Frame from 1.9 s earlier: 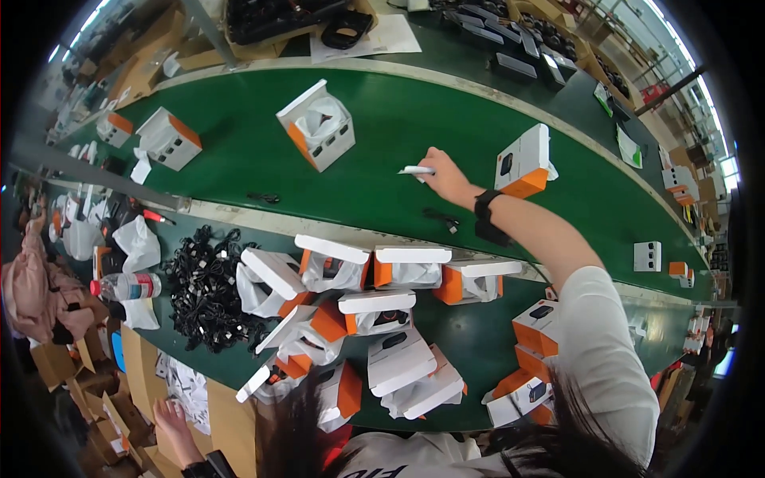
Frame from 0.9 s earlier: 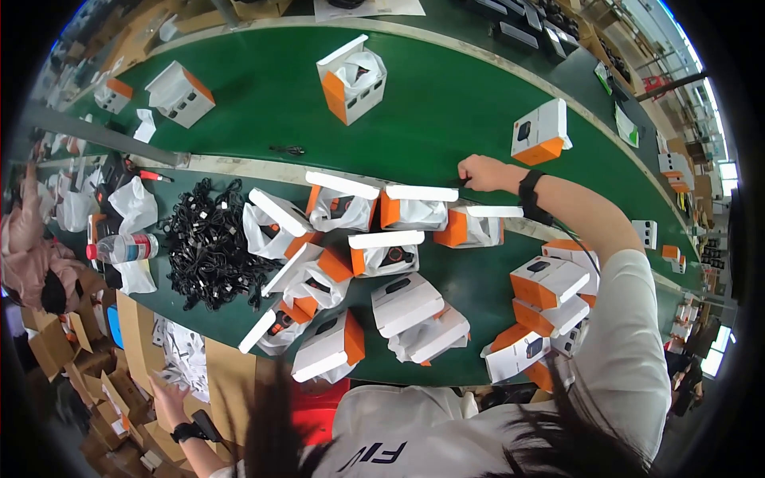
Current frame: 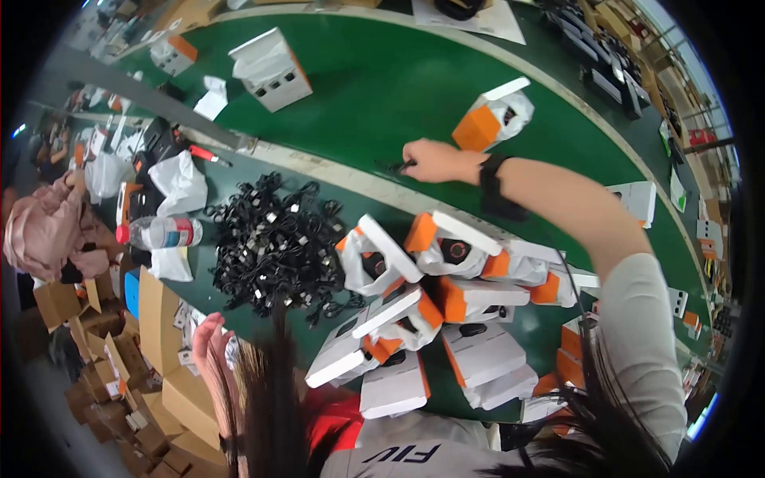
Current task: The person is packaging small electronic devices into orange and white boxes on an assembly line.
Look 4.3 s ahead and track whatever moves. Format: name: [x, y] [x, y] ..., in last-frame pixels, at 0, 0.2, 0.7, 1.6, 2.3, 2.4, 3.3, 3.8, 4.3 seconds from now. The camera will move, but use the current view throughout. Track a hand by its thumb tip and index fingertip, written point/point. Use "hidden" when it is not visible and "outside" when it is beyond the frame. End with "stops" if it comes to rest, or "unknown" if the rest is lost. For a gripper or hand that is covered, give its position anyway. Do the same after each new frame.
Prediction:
bundled black cable: [396, 167] [364, 163] [392, 195] [392, 195] [392, 195] [392, 195] hidden hidden hidden
orange and white box: [633, 203] [633, 203] [633, 203] [613, 281] [584, 303] stops
orange and white box: [493, 117] [493, 117] [493, 117] [493, 117] [493, 117] [565, 159] [615, 270] [585, 264] [592, 282]
left hand: [221, 328]/[221, 325] [224, 313]/[226, 311] [221, 278]/[226, 269] [218, 338]/[216, 320] [259, 343]/[260, 337] [267, 349]/[269, 343] [227, 392]/[230, 375] [245, 418]/[249, 406] [259, 357]/[263, 348]
right hand: [400, 175]/[407, 166] [363, 189]/[367, 183] [634, 181]/[650, 173] [637, 300]/[641, 276] [555, 171]/[580, 122] [523, 162]/[560, 116] [589, 261]/[613, 217] [569, 287]/[580, 240] [608, 293]/[615, 283]

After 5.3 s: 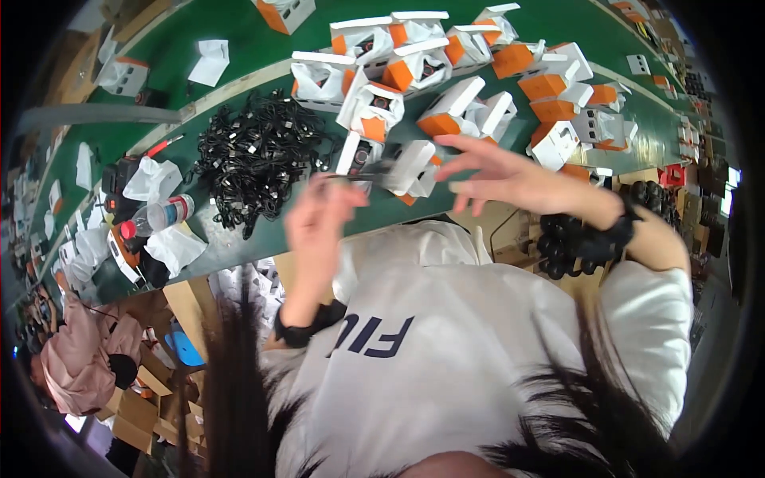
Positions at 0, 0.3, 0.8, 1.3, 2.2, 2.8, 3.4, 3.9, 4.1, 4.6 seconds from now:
orange and white box: [412, 170] [412, 170] [403, 162] [380, 170] [385, 166] [398, 157] [389, 147] [392, 143] [387, 150] [388, 162]
bundled black cable: [362, 178] [466, 185] [414, 178] hidden hidden hidden hidden hidden hidden hidden
left hand: [338, 193]/[351, 198] [438, 220]/[430, 213] [408, 189]/[394, 175] [398, 188]/[386, 186] [400, 187]/[388, 183] [404, 179]/[391, 161] [387, 148]/[383, 149] [396, 147]/[391, 142] [398, 176]/[391, 169] [399, 187]/[390, 182]
right hand: [464, 188]/[437, 154] [461, 199]/[454, 189] [432, 182]/[420, 167] [389, 177]/[390, 167] [416, 179]/[399, 177] [419, 163]/[408, 153] [422, 144]/[420, 143] [424, 147]/[420, 144] [413, 159]/[401, 151] [407, 167]/[403, 159]

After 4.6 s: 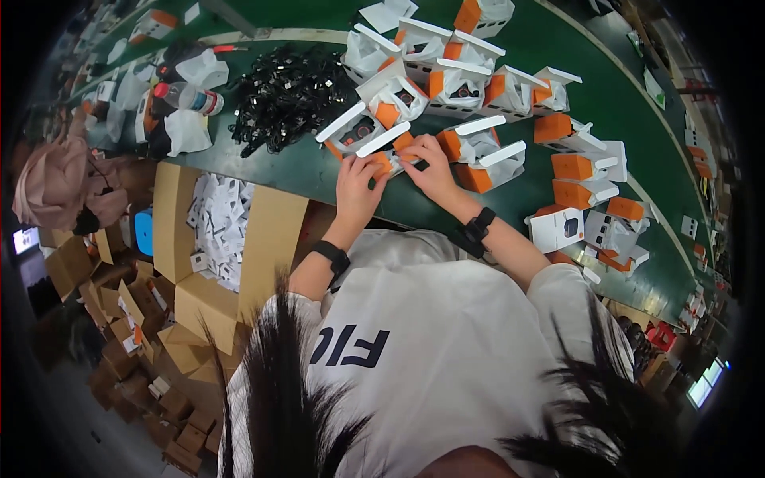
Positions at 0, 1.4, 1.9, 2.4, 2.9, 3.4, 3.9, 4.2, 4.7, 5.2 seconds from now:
orange and white box: [388, 152] [393, 159] [393, 156] [624, 72] [612, 96] [634, 115] stops
orange and white box: [484, 14] [484, 14] [484, 14] [484, 14] [484, 14] [548, 39] [672, 82] [547, 161] [381, 203] [410, 177]
left hand: [385, 178]/[380, 169] [387, 191]/[395, 169] [380, 192]/[385, 165] [361, 159]/[356, 136] [581, 54]/[587, 63] unknown
right hand: [402, 165]/[401, 156] [413, 178]/[411, 167] [407, 180]/[395, 142] [626, 89]/[632, 61] [623, 112]/[623, 89] [550, 43]/[547, 44] [664, 99]/[659, 108] [605, 206]/[624, 173] [417, 231]/[423, 208] [422, 196]/[420, 186]

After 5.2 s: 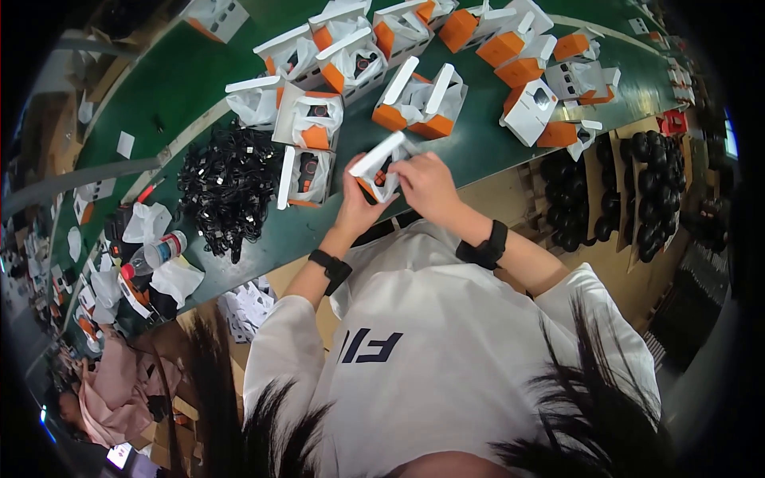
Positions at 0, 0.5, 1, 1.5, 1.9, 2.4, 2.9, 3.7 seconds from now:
orange and white box: [382, 171] [385, 167] [347, 151] [371, 151] [379, 165] [375, 191] [376, 186] [385, 159]
white folded manual: [299, 29] [299, 29] [299, 29] [299, 29] [299, 29] outside [368, 85] [221, 175]
bundled black cable: [279, 46] [279, 46] [279, 46] [279, 46] [279, 46] [279, 46] [279, 46] [323, 97]
left hand: [393, 198]/[363, 161] [394, 192]/[381, 171] [365, 170]/[355, 171] [382, 165]/[379, 158] [382, 170]/[380, 176] [380, 192]/[380, 188] [372, 189]/[370, 187] [388, 170]/[389, 170]
right hand: [405, 179]/[396, 172] [399, 183]/[388, 175] [375, 172]/[370, 164] [395, 162]/[385, 155] outside outside [394, 65]/[390, 98] [293, 70]/[288, 79]

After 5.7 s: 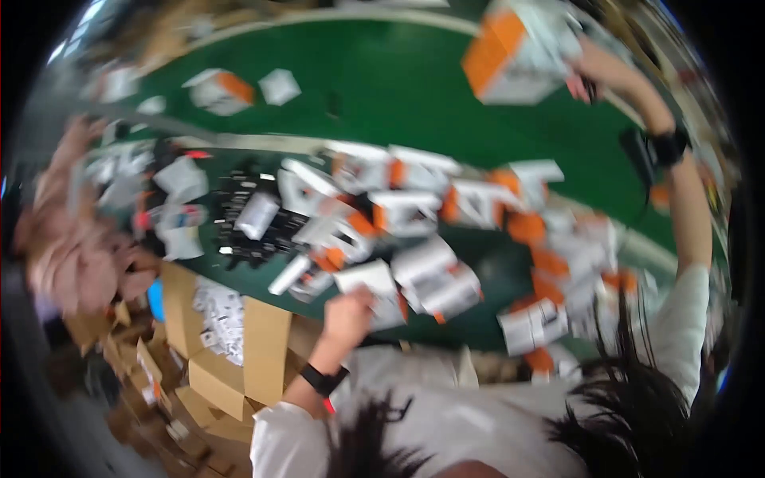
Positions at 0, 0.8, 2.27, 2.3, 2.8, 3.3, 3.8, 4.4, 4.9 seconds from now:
orange and white box: [373, 295] [378, 290] [384, 282] [384, 283] [378, 279] [384, 282] [377, 289] [373, 288] [379, 304]
orange and white box: [518, 55] [514, 275] stops
bundled black cable: [587, 87] [534, 293] [389, 297] [388, 301] [390, 295] [387, 291] [370, 302] hidden hidden
left hand: [367, 310]/[368, 309] [382, 301]/[375, 299] [379, 311]/[378, 299] [381, 311]/[379, 300] [378, 300]/[379, 291] [377, 305]/[380, 297] [374, 312]/[367, 297] [375, 307]/[342, 273] [376, 314]/[367, 306]
right hand: [562, 58]/[578, 88] [528, 281]/[528, 274] [386, 307]/[389, 292] [387, 312]/[390, 296] [383, 302]/[385, 291] [383, 319]/[377, 311] [401, 315]/[395, 302] [384, 289]/[398, 259] [388, 303]/[389, 290]

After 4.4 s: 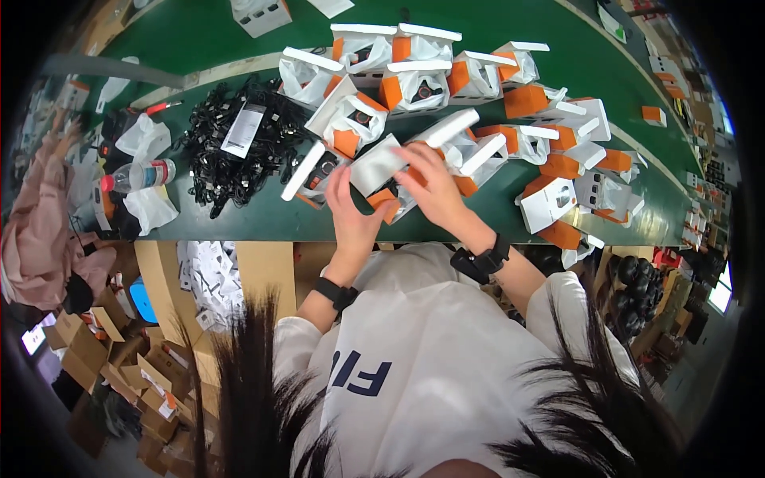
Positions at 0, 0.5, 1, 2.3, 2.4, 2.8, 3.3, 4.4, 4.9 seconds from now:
orange and white box: [385, 179] [398, 195] [396, 194] [384, 189] [383, 186] [378, 184] [481, 98] [601, 60] [601, 60]
bundled black cable: [386, 13] [386, 13] [386, 13] [386, 13] [386, 13] [386, 13] [386, 13] [490, 39] [446, 8]
white folded manual: [331, 6] [331, 6] [331, 6] [331, 6] [331, 6] [331, 6] [331, 6] [331, 6] outside
left hand: [390, 203]/[349, 167] [395, 209]/[386, 198] [387, 227]/[392, 214] [377, 220]/[380, 216] [376, 217]/[379, 212] [371, 215]/[377, 205] [355, 215]/[344, 191] [356, 237]/[347, 226] [353, 14]/[345, 9]
right hand: [400, 175]/[406, 141] [410, 188]/[407, 173] [417, 208]/[411, 200] [417, 204]/[403, 199] [416, 201]/[403, 196] [409, 205]/[396, 192] [508, 129]/[500, 64] [485, 55]/[487, 48] [436, 25]/[433, 5]

